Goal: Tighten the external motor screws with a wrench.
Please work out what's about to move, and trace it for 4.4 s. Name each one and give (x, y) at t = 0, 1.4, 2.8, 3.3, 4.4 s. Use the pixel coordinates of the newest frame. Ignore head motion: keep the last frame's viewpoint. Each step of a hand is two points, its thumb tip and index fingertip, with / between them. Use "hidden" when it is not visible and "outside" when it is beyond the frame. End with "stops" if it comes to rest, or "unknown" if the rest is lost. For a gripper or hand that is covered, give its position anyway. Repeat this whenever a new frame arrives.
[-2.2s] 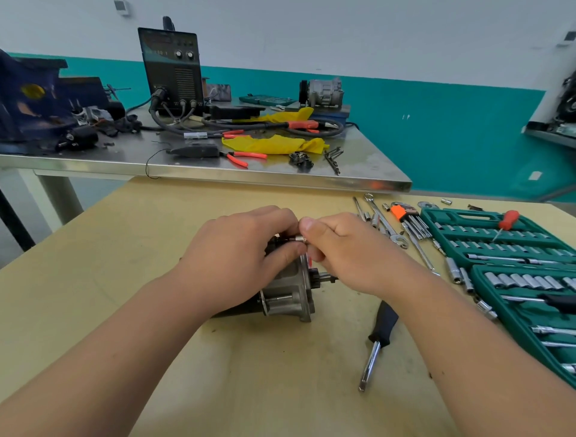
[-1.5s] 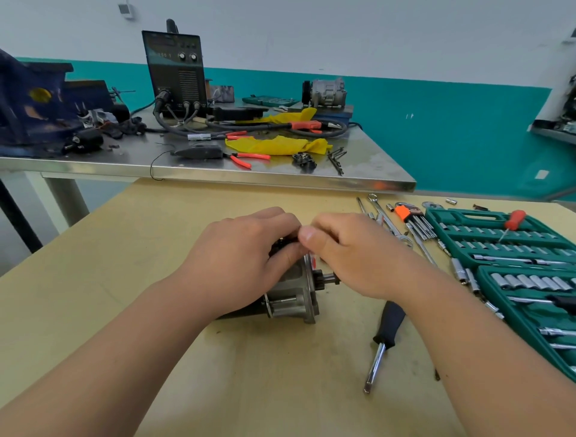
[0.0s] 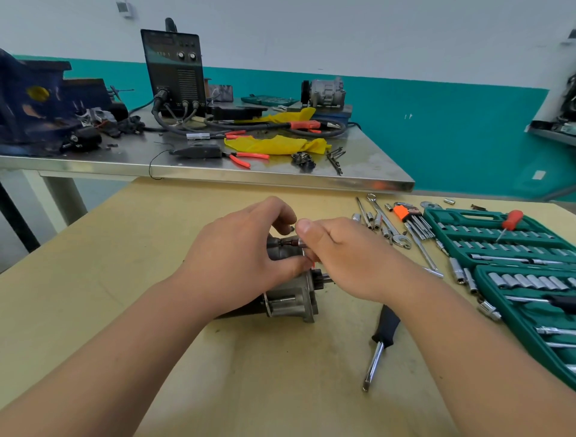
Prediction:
green-handled ratchet wrench: hidden hidden hidden (354, 261) (415, 237)
black-handled socket driver: (382, 341) (382, 341) (382, 341) (382, 341) (345, 261)
left hand: (315, 264)/(299, 225) (312, 247)/(295, 242) (301, 251)/(296, 253) (298, 239)/(301, 241) (298, 239)/(299, 246)
right hand: (297, 220)/(312, 262) (298, 218)/(320, 258) (301, 214)/(313, 271) (373, 275)/(383, 285) (338, 208)/(357, 196)

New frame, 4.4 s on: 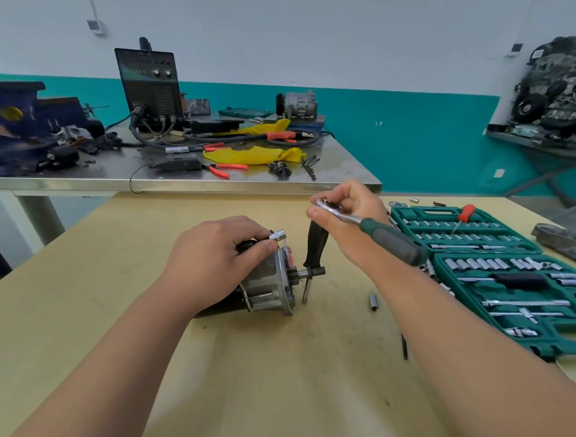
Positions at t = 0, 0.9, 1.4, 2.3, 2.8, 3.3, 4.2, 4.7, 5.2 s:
green-handled ratchet wrench: (371, 229) (385, 180) (373, 194) (356, 237) (338, 235) (317, 197) (311, 198) (278, 197) (288, 296)
black-handled socket driver: (313, 252) (345, 218) (352, 228) (367, 247) stops
left hand: (272, 236)/(274, 243) (269, 238)/(274, 243) (272, 235)/(275, 242) (273, 237)/(275, 244) (273, 231)/(272, 239) (271, 230)/(272, 237) (282, 254)/(266, 243) (277, 238)/(275, 240) (275, 237)/(270, 235)
right hand: (306, 208)/(322, 197) (346, 162)/(355, 172) (323, 186)/(312, 226) (280, 214)/(292, 222) (284, 207)/(297, 216) (281, 210)/(297, 220) (257, 219)/(276, 243) (245, 225)/(260, 229) (252, 238)/(252, 212)

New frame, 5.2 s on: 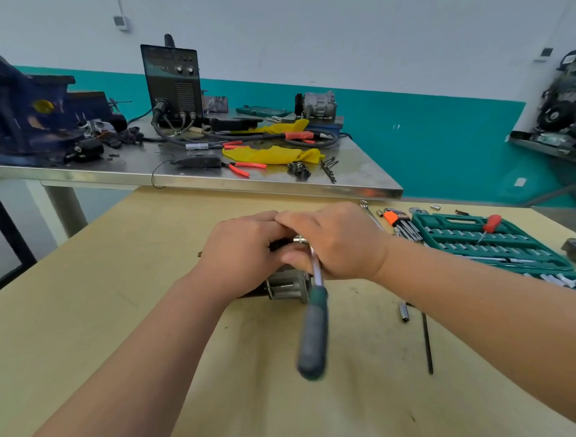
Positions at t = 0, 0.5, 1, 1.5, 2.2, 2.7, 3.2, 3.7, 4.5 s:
starter motor: (279, 281) (280, 284) (277, 282) (276, 279) (272, 265) (273, 268) (272, 274) stops
green-handled ratchet wrench: (316, 302) (345, 291) (341, 259) (324, 216) (333, 286) (327, 201) (327, 246) (319, 328) (319, 311)
small chrome bit socket: (299, 240) (302, 240) hidden hidden (292, 241) hidden hidden hidden (287, 248)
left hand: (304, 242)/(297, 239) (307, 242)/(298, 242) (303, 242)/(293, 242) (303, 238)/(296, 242) (289, 278)/(278, 232) (296, 269)/(268, 251) (295, 261)/(268, 249) stops
right hand: (282, 241)/(281, 215) (285, 247)/(273, 221) (284, 221)/(273, 223) (280, 215)/(274, 228) (275, 253)/(264, 204) (273, 237)/(265, 244) (272, 255)/(265, 245) (277, 268)/(268, 241) (270, 260)/(273, 240)

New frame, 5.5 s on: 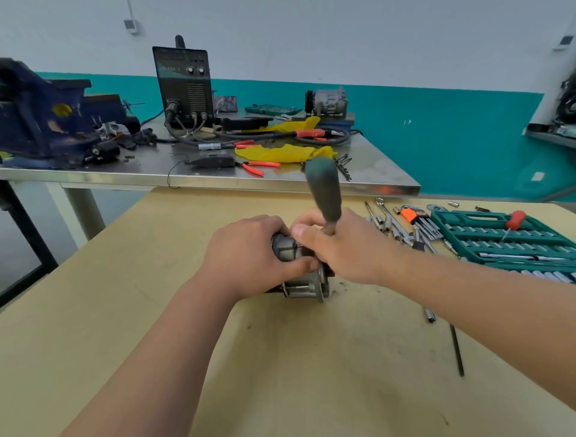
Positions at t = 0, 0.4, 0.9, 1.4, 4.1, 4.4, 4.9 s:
starter motor: (292, 268) (288, 263) (288, 275) (278, 293) (286, 284) (280, 279) (280, 279)
green-handled ratchet wrench: (327, 203) (379, 196) (362, 286) (365, 287) (365, 287) (366, 287) (460, 330)
small chrome bit socket: (324, 239) (329, 236) (372, 335) (378, 338) (378, 338) (385, 315) (401, 263)
left hand: (316, 261)/(282, 250) (317, 264)/(288, 245) (319, 321)/(283, 269) (281, 296)/(266, 271) (266, 273)/(261, 269) (376, 322)/(371, 303) (400, 246)/(406, 286)
right hand: (292, 226)/(293, 240) (321, 217)/(314, 237) (361, 291)/(370, 321) (363, 264)/(351, 258) unknown

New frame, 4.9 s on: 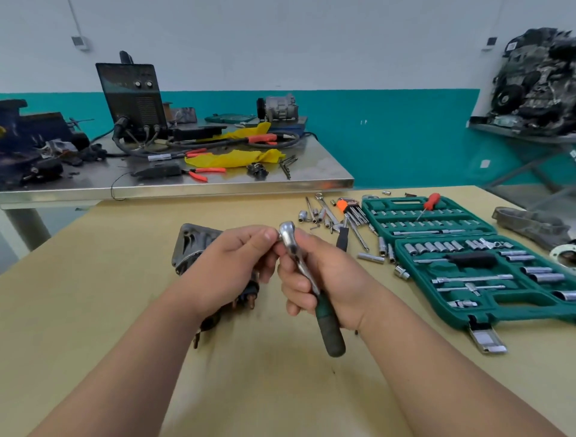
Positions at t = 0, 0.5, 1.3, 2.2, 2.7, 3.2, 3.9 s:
green-handled ratchet wrench: (313, 287) (338, 295) (342, 257) (443, 271) (454, 277) (454, 264) (454, 264)
small chrome bit socket: (275, 240) (296, 250) hidden hidden hidden (416, 232) hidden
left hand: (273, 226)/(282, 258) (293, 244)/(303, 265) (300, 246)/(310, 267) (409, 273)/(400, 287) (449, 265)/(437, 275) (414, 218)/(436, 233) (413, 236)/(415, 234)
right hand: (287, 229)/(283, 266) (310, 234)/(313, 274) (331, 265)/(323, 251) (452, 266)/(430, 251) (451, 274)/(443, 278) (413, 242)/(418, 239) (453, 214)/(461, 220)

